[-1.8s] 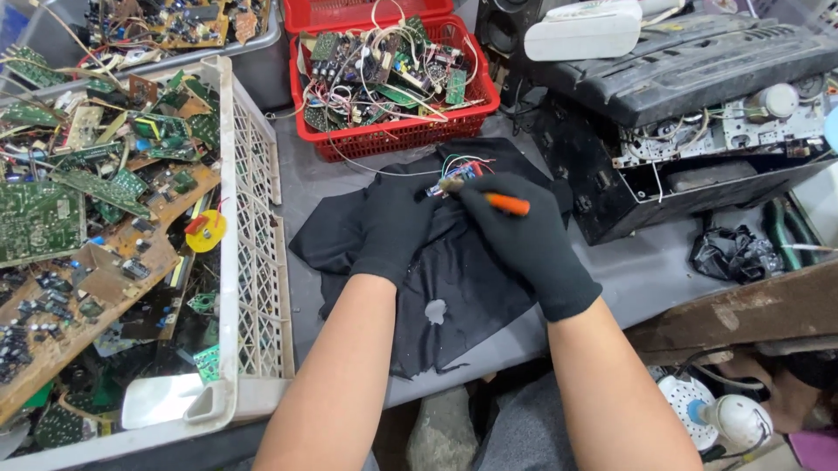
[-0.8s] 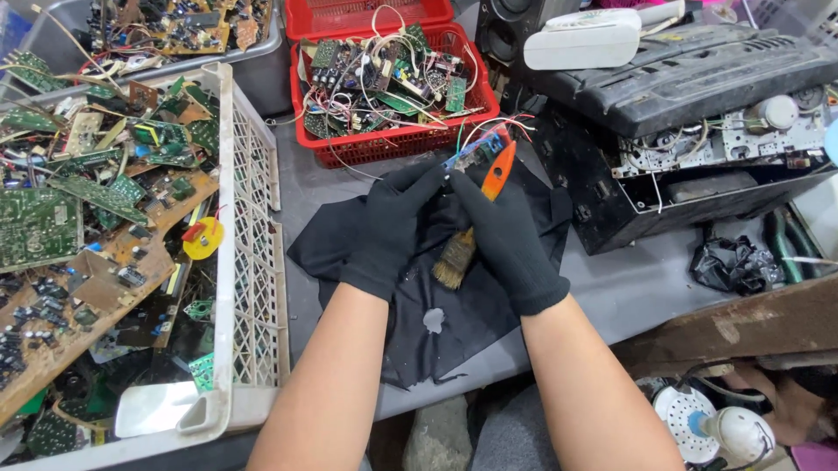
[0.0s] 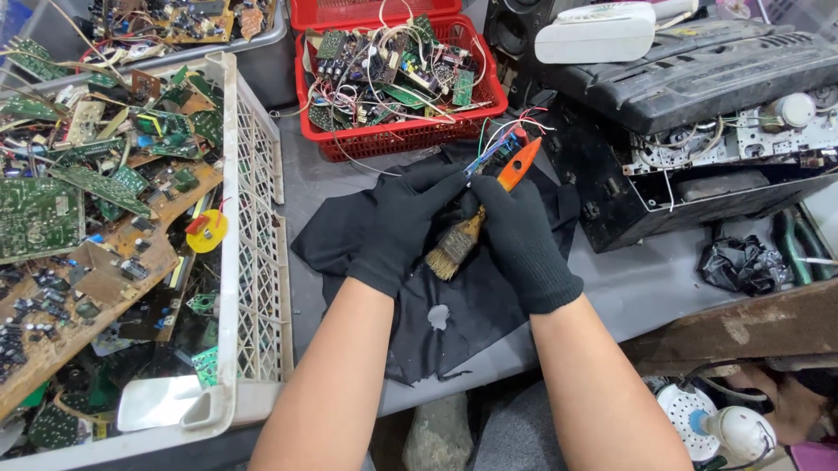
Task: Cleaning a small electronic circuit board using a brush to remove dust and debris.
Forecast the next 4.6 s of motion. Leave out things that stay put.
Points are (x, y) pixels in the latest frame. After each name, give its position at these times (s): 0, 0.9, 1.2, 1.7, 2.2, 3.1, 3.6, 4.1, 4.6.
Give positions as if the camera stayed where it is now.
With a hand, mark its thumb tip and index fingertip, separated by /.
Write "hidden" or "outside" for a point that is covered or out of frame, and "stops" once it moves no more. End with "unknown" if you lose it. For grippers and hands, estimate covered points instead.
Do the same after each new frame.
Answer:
orange-handled paintbrush: (483, 209) (481, 208) (479, 210) (478, 210) (478, 209) (491, 200) (500, 200) (495, 203) (520, 195)
small blue circuit board with wires: (495, 153) (492, 153) (488, 152) (486, 152) (486, 152) (480, 154) (481, 161) (472, 171) (460, 170)
left hand: (464, 173)/(459, 164) (459, 172)/(453, 164) (455, 167)/(452, 162) (454, 166)/(452, 163) (454, 165)/(450, 163) (451, 159)/(451, 158) (449, 156)/(449, 161) (472, 197)/(458, 138) (463, 181)/(452, 150)
right hand: (475, 169)/(473, 200) (474, 175)/(473, 187) (471, 174)/(473, 187) (471, 172)/(474, 184) (469, 173)/(472, 184) (482, 175)/(487, 175) (499, 182)/(494, 161) (489, 148)/(495, 189) (518, 160)/(522, 192)

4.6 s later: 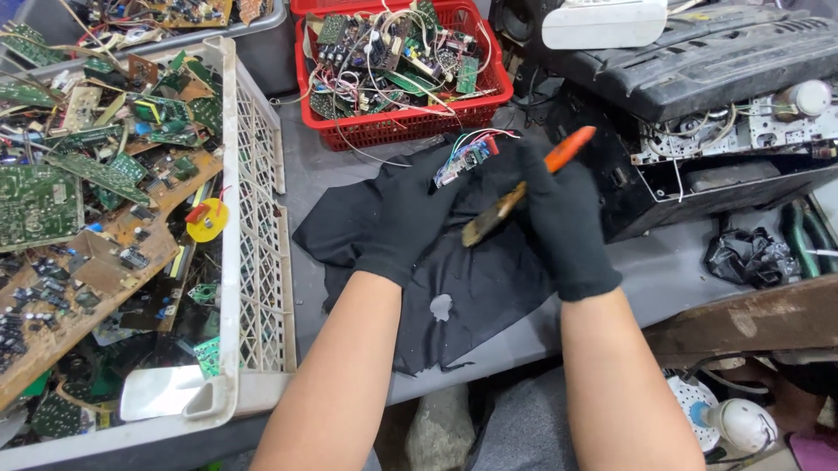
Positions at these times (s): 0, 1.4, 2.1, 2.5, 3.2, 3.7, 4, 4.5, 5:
orange-handled paintbrush: (526, 186) (505, 179) (511, 176) (542, 164) (534, 166) (548, 165) (541, 172) (561, 162) (537, 158)
small blue circuit board with wires: (465, 160) (467, 160) (463, 159) (460, 157) (460, 162) (453, 156) (452, 153) (446, 151) (455, 159)
left hand: (469, 171)/(457, 140) (448, 173)/(464, 162) (472, 186)/(456, 149) (462, 168)/(452, 143) (461, 172)/(458, 150) (455, 164)/(446, 142) (454, 164)/(442, 142) (444, 156)/(434, 136) (458, 167)/(447, 142)
right hand: (525, 150)/(528, 183) (466, 170)/(486, 168) (487, 163)/(499, 165) (515, 149)/(529, 149) (509, 149)/(523, 149) (522, 146)/(533, 147) (514, 157)/(527, 155) (543, 142)/(558, 145) (516, 141)/(529, 141)

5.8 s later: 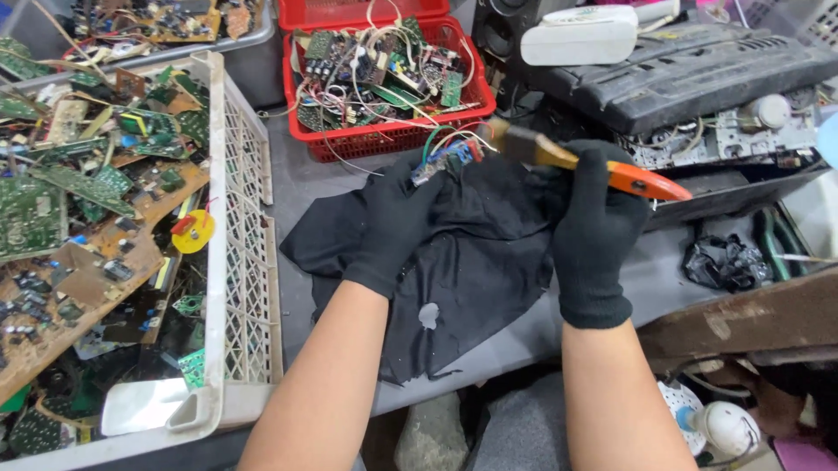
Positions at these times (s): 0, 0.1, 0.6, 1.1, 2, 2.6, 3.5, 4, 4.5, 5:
orange-handled paintbrush: (583, 164) (574, 170) (541, 169) (493, 194) (485, 197) (476, 196) (453, 221) (472, 210) (454, 219) (456, 210)
left hand: (448, 176)/(436, 154) (448, 173)/(438, 153) (453, 175)/(439, 153) (438, 170)/(446, 163) (448, 179)/(439, 152) (428, 169)/(437, 159) (445, 178)/(432, 151) (436, 172)/(434, 153) (427, 173)/(421, 150) (425, 170)/(418, 151)
right hand: (603, 148)/(586, 151) (557, 148)/(559, 153) (520, 155)/(527, 159) (473, 178)/(481, 180) (460, 183)/(461, 178) (450, 186)/(458, 171) (416, 218)/(425, 202) (437, 202)/(448, 191) (421, 212)/(427, 199) (425, 205)/(434, 190)

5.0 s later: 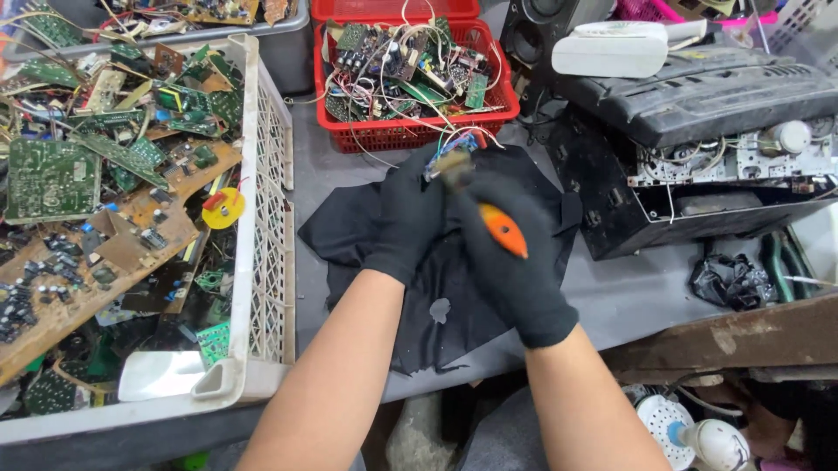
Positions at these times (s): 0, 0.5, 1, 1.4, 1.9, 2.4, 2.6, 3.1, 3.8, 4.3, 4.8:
orange-handled paintbrush: (482, 205) (490, 205) (475, 218) (481, 210) (507, 198) (511, 206) (523, 199) (481, 219) (494, 212) (537, 195) (523, 198)
left hand: (446, 166)/(439, 147) (432, 163)/(442, 155) (455, 169)/(447, 150) (447, 166)/(449, 152) (460, 163)/(447, 145) (455, 171)/(448, 151) (463, 172)/(456, 147) (441, 171)/(446, 152) (466, 167)/(454, 148) stops
right hand: (452, 198)/(461, 184) (458, 198)/(464, 185) (433, 210)/(444, 195) (444, 197)/(451, 187) (486, 185)/(487, 179) (480, 191)/(481, 186) (501, 183)/(501, 178) (441, 207)/(449, 198) (458, 201)/(468, 191) (518, 175)/(522, 174) (503, 178)/(500, 181)

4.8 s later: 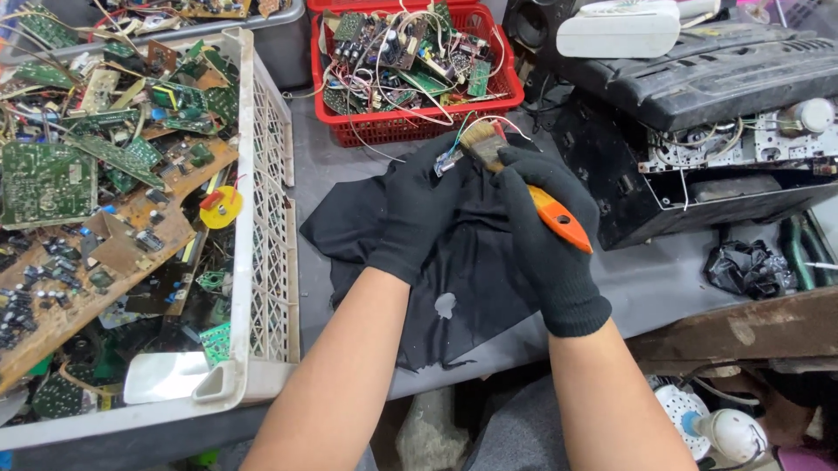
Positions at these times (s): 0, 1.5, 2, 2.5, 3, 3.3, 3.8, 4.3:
orange-handled paintbrush: (528, 188) (490, 209) (514, 195) (537, 187) (547, 186) (569, 173) (561, 170) (562, 172)
right hand: (507, 168)/(503, 171) (458, 192)/(466, 179) (482, 175)/(489, 167) (510, 167)/(518, 166) (518, 166)/(521, 167) (546, 147)/(552, 149) (535, 151)/(537, 156) (539, 153)/(540, 155)

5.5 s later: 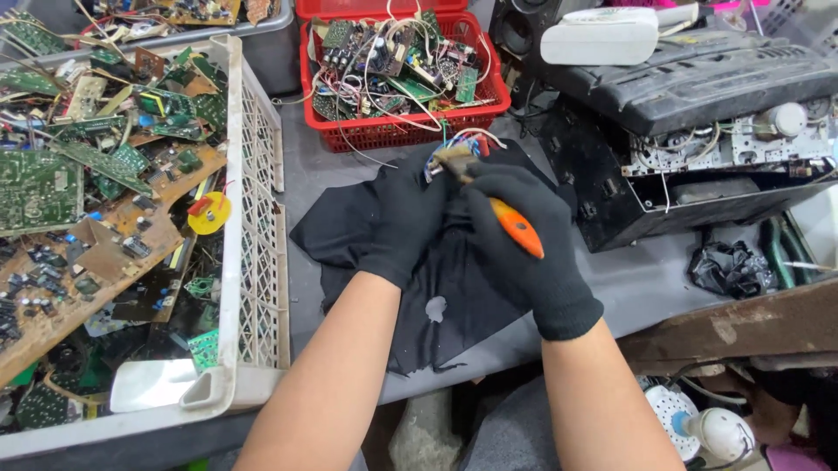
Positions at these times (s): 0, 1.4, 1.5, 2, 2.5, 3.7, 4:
orange-handled paintbrush: (492, 201) (497, 206) (481, 216) (497, 205) (498, 203) (487, 206) (499, 203)
small blue circuit board with wires: (460, 150) (462, 150) (457, 149) (452, 148) (454, 145) (472, 162) (473, 161)
left hand: (435, 172)/(445, 149) (459, 175)/(455, 148) (453, 176)/(444, 145) (453, 162)/(439, 139) (454, 168)/(441, 143) (462, 174)/(453, 151) (473, 185)/(463, 156)
right hand: (467, 194)/(468, 181) (469, 187)/(473, 180) (439, 203)/(454, 184) (466, 195)/(470, 187) (472, 183)/(474, 180) (456, 186)/(466, 184) (472, 184)/(478, 186)

